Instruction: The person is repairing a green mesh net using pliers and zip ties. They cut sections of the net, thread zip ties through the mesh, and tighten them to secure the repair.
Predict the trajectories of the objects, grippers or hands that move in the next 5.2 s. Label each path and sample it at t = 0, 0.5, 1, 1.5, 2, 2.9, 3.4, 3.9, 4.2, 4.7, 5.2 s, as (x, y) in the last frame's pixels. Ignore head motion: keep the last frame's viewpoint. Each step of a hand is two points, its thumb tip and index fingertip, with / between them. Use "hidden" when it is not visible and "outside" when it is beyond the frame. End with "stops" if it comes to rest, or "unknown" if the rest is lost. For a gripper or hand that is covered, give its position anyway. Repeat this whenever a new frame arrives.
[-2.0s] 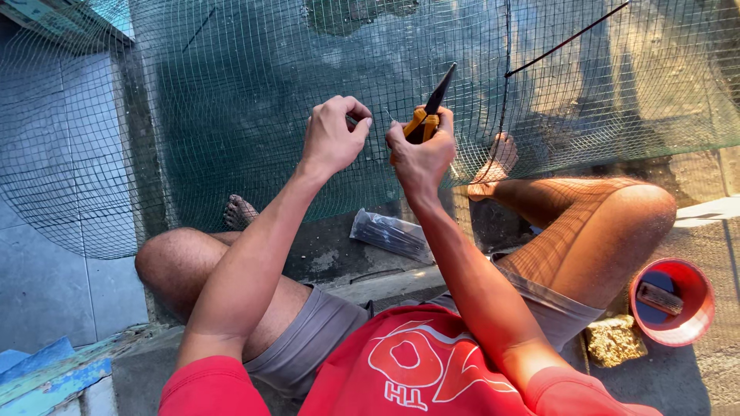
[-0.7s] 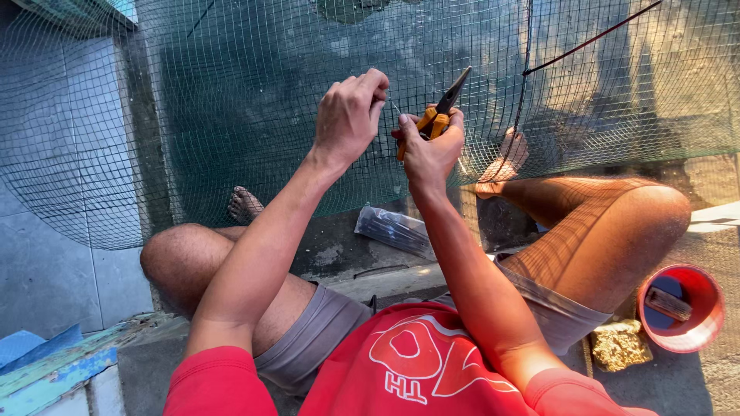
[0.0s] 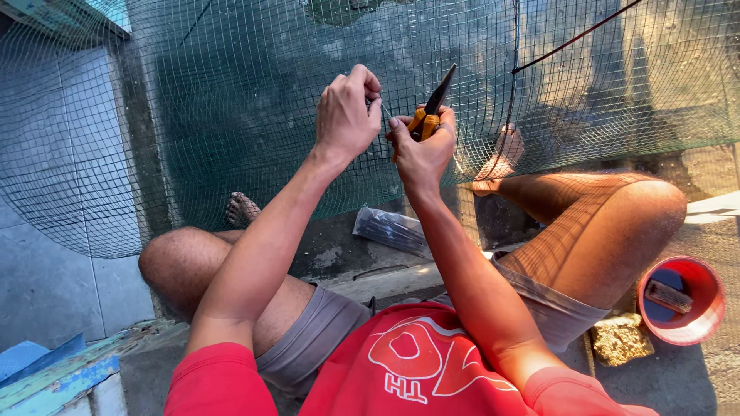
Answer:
orange-handled needle-nose pliers: (429, 113) (432, 113) (430, 114) (425, 111) (420, 104) (415, 101) (409, 106) (413, 107) (417, 102) (405, 97) (411, 116)
thin metal tie wire: (387, 112) (388, 110) (388, 112) (388, 111) (383, 117) (377, 110) (375, 113) (377, 115) (377, 118) (370, 114) (370, 121)
left hand: (375, 100)/(373, 91) (377, 98)/(376, 97) (367, 98)/(373, 93) (371, 89)/(372, 84) (374, 92)/(373, 91) (373, 105)/(362, 94) (369, 109)/(354, 102) (371, 110)/(355, 101) (375, 115)/(359, 105) (370, 112)/(360, 99) (368, 101)/(369, 97)
right hand: (394, 117)/(419, 110) (398, 113)/(423, 108) (396, 115)/(421, 110) (394, 114)/(417, 106) (389, 108)/(411, 98) (384, 109)/(406, 100) (381, 116)/(401, 101) (382, 120)/(403, 103) (384, 115)/(406, 95) (375, 115)/(396, 96) (388, 127)/(400, 114)

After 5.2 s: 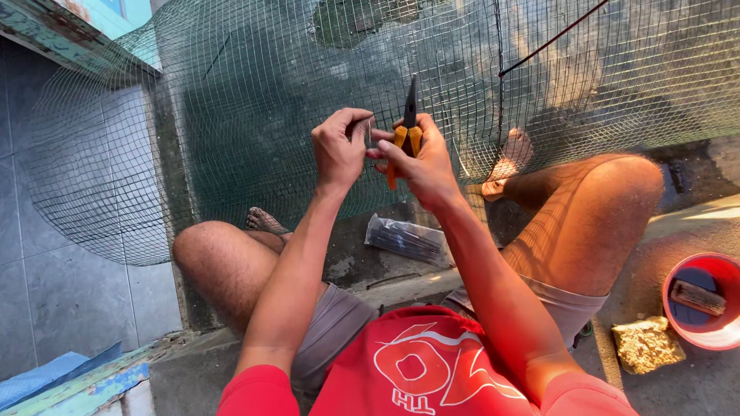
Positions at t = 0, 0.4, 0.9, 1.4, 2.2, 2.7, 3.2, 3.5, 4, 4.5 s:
orange-handled needle-nose pliers: (408, 128) (397, 167) (391, 160) (384, 163) (388, 161) (407, 158) (399, 156) (411, 164) (393, 169) (391, 170)
thin metal tie wire: (370, 135) (373, 159) (372, 159) (370, 155) (364, 170) (381, 185) (374, 161) hidden hidden hidden
left hand: (367, 116)/(368, 113) (363, 114)/(360, 119) (366, 117)/(361, 117) (364, 114)/(361, 119) (361, 113)/(360, 119) (357, 120)/(354, 124) (378, 140)/(372, 141) stops
right hand: (386, 140)/(398, 127) (389, 169)/(386, 163) (383, 166)/(387, 154) (381, 163)/(375, 164) (397, 152)/(377, 160) (415, 146)/(398, 162) (388, 144)/(394, 163) (410, 156)/(400, 169) (394, 167)/(385, 171) (394, 168)/(383, 161)

